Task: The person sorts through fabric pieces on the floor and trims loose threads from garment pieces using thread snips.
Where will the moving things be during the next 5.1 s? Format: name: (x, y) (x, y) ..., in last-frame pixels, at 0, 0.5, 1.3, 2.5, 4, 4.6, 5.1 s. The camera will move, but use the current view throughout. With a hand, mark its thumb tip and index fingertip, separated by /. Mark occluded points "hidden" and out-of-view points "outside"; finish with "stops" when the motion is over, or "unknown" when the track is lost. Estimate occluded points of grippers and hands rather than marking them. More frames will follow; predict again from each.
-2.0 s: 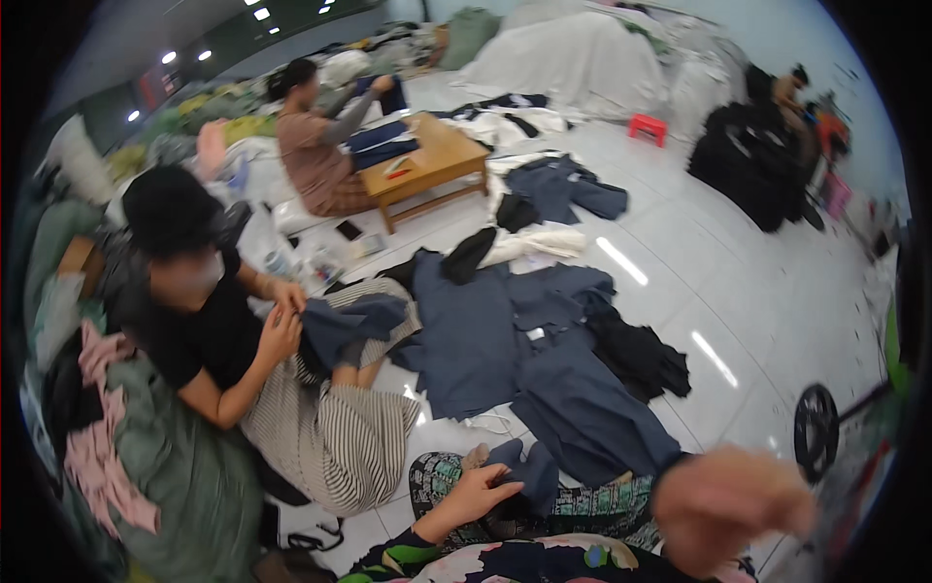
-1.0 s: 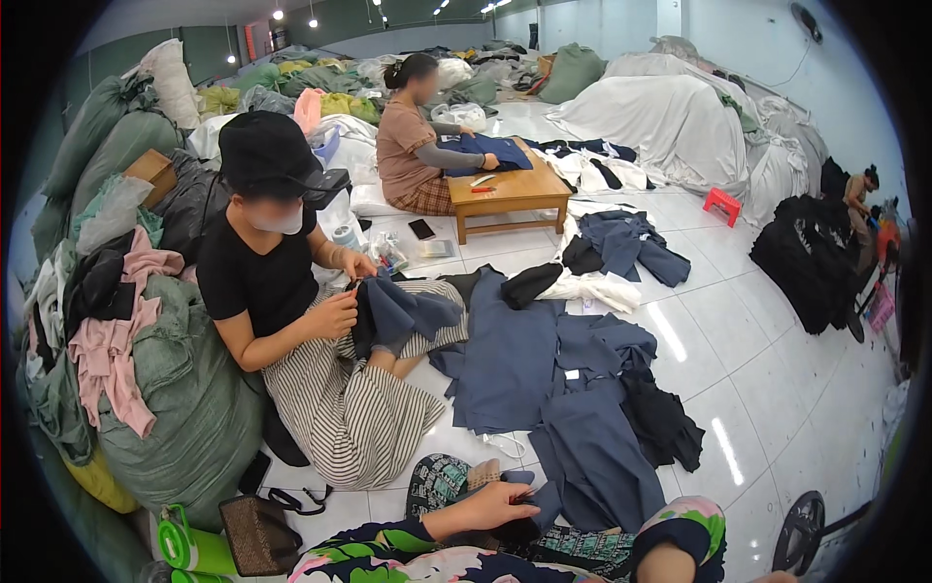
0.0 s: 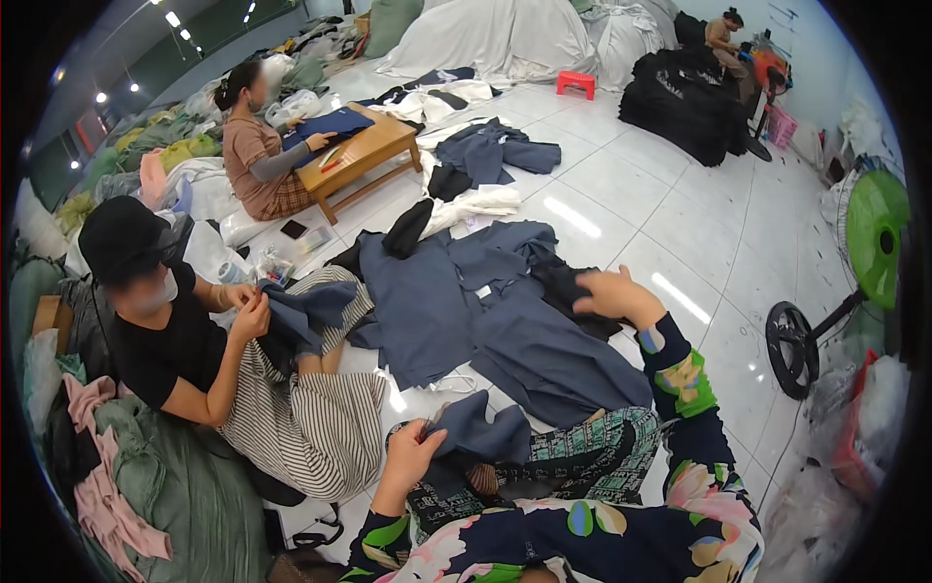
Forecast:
blue-gray garment piece with black lining: (481, 434) (463, 443) (461, 449) (452, 415) (464, 410) stops
red-handled thread snips: (427, 429) (433, 421) (443, 408) (411, 427) (470, 432) stops
left hand: (442, 432)/(434, 434) (419, 452)/(406, 451) (467, 415)/(464, 413) (429, 427)/(421, 411) (471, 444)/(466, 429) stops
right hand: (579, 298)/(578, 263) (552, 381)/(544, 339) (483, 442)/(475, 416) (470, 417)/(455, 402) (482, 438)/(459, 405) stops

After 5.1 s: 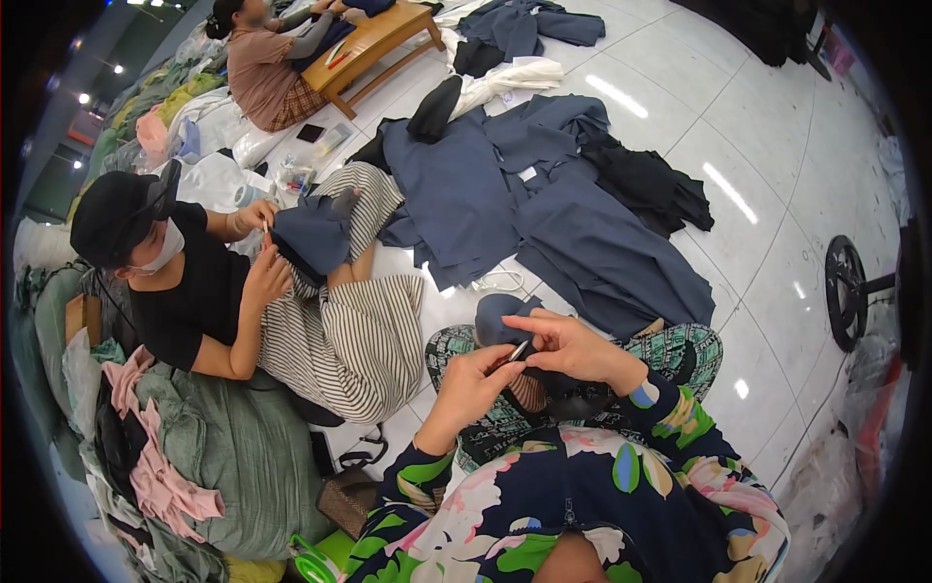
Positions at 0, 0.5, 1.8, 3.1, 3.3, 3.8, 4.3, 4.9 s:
blue-gray garment piece with black lining: (507, 322) (513, 321) (523, 328) (552, 304) (548, 303) (546, 304) (556, 303) (556, 292)
red-handled thread snips: (517, 353) (468, 338) (487, 316) (531, 342) stops
left hand: (518, 365)/(513, 349) (506, 351)/(487, 311) (508, 324)/(495, 302) (534, 357)/(531, 337) (534, 357)/(531, 338) (531, 357)/(530, 337) (528, 355)/(528, 340) (528, 350)/(527, 336)
right hand: (532, 363)/(503, 318) (537, 372)/(501, 322) (547, 344)/(530, 322) (549, 341)/(528, 308) (548, 345)/(526, 312) (551, 343)/(529, 308) (550, 342)/(528, 305) (547, 340)/(522, 299)

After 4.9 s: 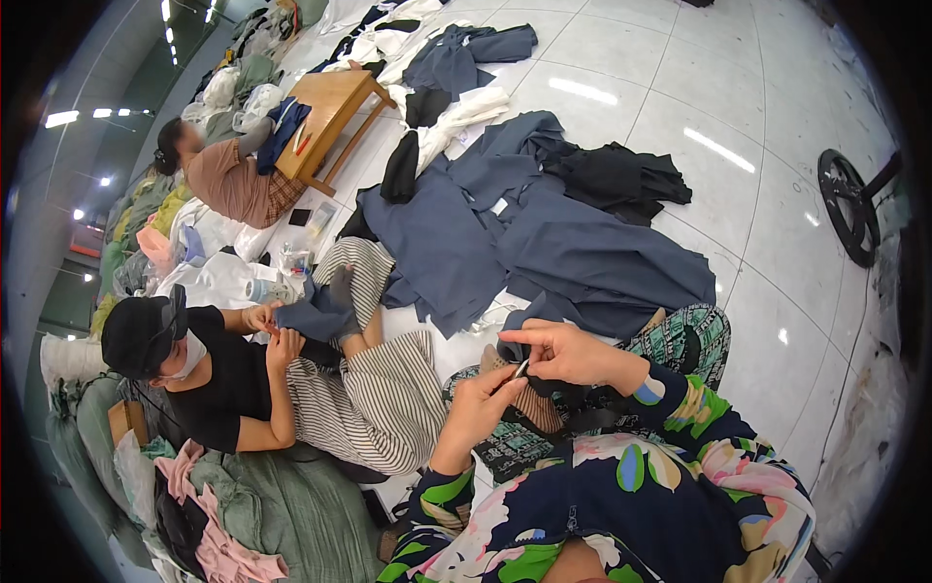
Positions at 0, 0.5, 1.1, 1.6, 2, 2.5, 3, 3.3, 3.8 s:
blue-gray garment piece with black lining: (530, 322) (588, 357) (582, 376) (538, 391) (556, 398) (556, 383) (554, 375) (547, 378) (539, 370)
red-handled thread snips: (518, 372) (548, 341) (542, 365) (537, 383) (534, 397) hidden hidden hidden hidden
left hand: (519, 381)/(518, 367) (577, 343)/(570, 334) (576, 346)/(566, 345) (509, 369)/(511, 363) (555, 405)/(557, 392) (529, 375)/(531, 375) (508, 372)/(509, 375) (507, 372)/(509, 375) (497, 379)/(498, 381)
right hand: (532, 369)/(500, 337) (594, 361)/(575, 328) (591, 387)/(579, 384) (562, 400)/(547, 387) (583, 396)/(577, 386) (648, 402)/(645, 391) (711, 256)/(696, 191) (734, 277)/(706, 201) (539, 154)/(493, 130)

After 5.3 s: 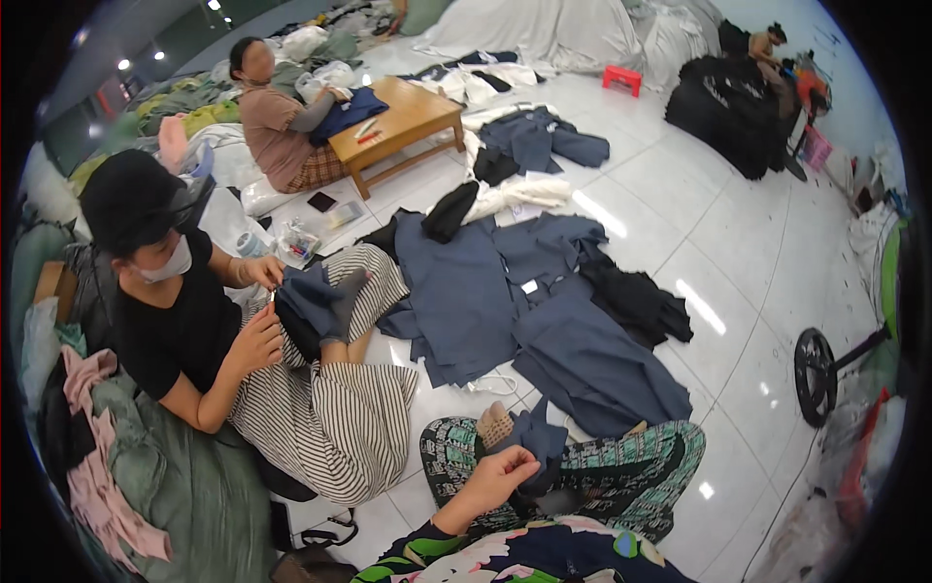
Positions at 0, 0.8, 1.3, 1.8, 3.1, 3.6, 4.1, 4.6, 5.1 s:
blue-gray garment piece with black lining: (536, 449) (508, 482) (518, 476) (521, 475) (504, 458) (534, 454) (525, 448) stops
left hand: (537, 463)/(532, 464) (468, 522)/(464, 527) (477, 510)/(473, 515) (482, 510)/(477, 516) (511, 466)/(502, 469) (505, 465)/(497, 464) (529, 497)/(524, 476) stops
right hand: (643, 542)/(640, 536) (687, 480)/(684, 473) (690, 522)/(689, 515) (702, 530)/(701, 523) (527, 502)/(529, 483) (529, 491)/(516, 482) (544, 481)/(530, 456) stops

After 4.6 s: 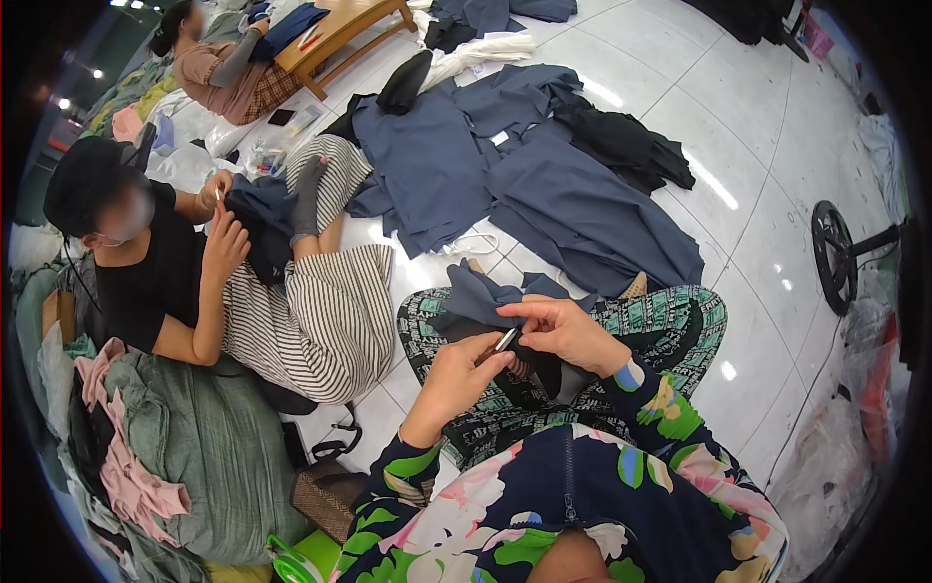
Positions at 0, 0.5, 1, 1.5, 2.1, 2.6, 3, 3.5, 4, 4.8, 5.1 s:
blue-gray garment piece with black lining: (492, 300) (491, 302) (492, 297) (506, 323) (493, 300) (491, 297) (499, 295) (482, 305) (484, 293) (504, 310) (537, 349)
red-handled thread snips: (504, 341) (499, 344) (507, 339) (490, 330) (486, 310) (477, 312) hidden hidden hidden (272, 458) (458, 230)
left hand: (508, 356)/(504, 338) (503, 356)/(501, 339) (510, 354)/(508, 339) (521, 339)/(506, 306) (507, 302)/(497, 299) (498, 299)/(489, 301) (493, 302)/(487, 303) (472, 317)/(468, 321) (497, 298)/(491, 301) (350, 502)/(309, 448) (504, 302)/(537, 213)
right hand: (523, 343)/(498, 314) (525, 345)/(496, 306) (527, 346)/(494, 306) (540, 358)/(505, 325) (520, 337)/(522, 331) (520, 332)/(512, 322) (517, 294)/(490, 260) (447, 203)/(431, 184) (514, 333)/(502, 324) (545, 337)/(530, 333) (563, 327)/(544, 314)

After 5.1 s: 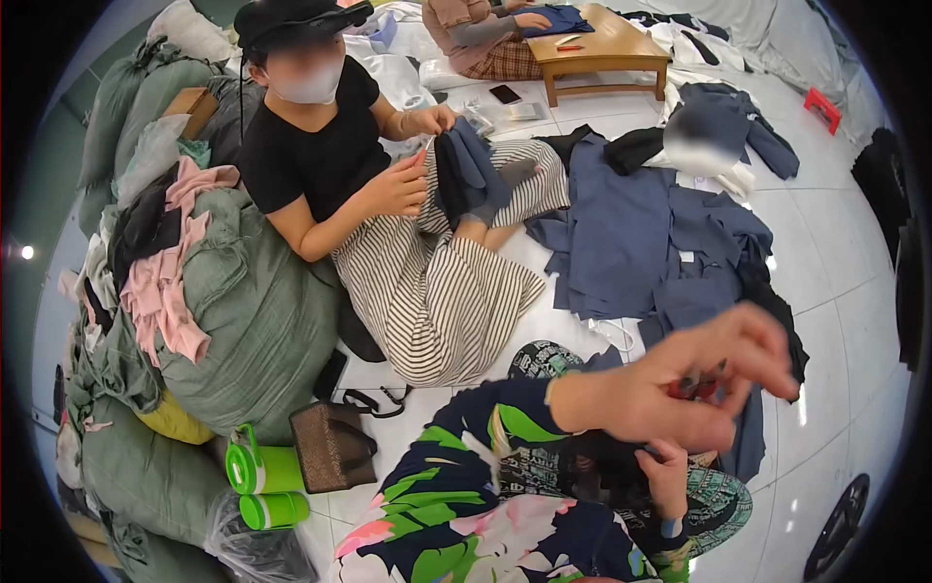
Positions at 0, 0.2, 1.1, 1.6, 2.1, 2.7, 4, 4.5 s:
blue-gray garment piece with black lining: (612, 461) (620, 443) (642, 451) (637, 430) (645, 430) stops
red-handled thread snips: (696, 388) (629, 410) (623, 442) (622, 463) (625, 459) (622, 459) stops
left hand: (690, 462)/(748, 417) (647, 433)/(663, 400) (628, 454)/(633, 426) (616, 480)/(621, 456) (619, 473)/(622, 454) (615, 472)/(619, 455) stops
right hand: (643, 457)/(638, 437) (645, 460)/(644, 437) (650, 476)/(652, 453) (640, 472)/(639, 443) (637, 473)/(635, 443) (636, 473)/(635, 441) (633, 472)/(636, 437) (631, 466)/(636, 431)

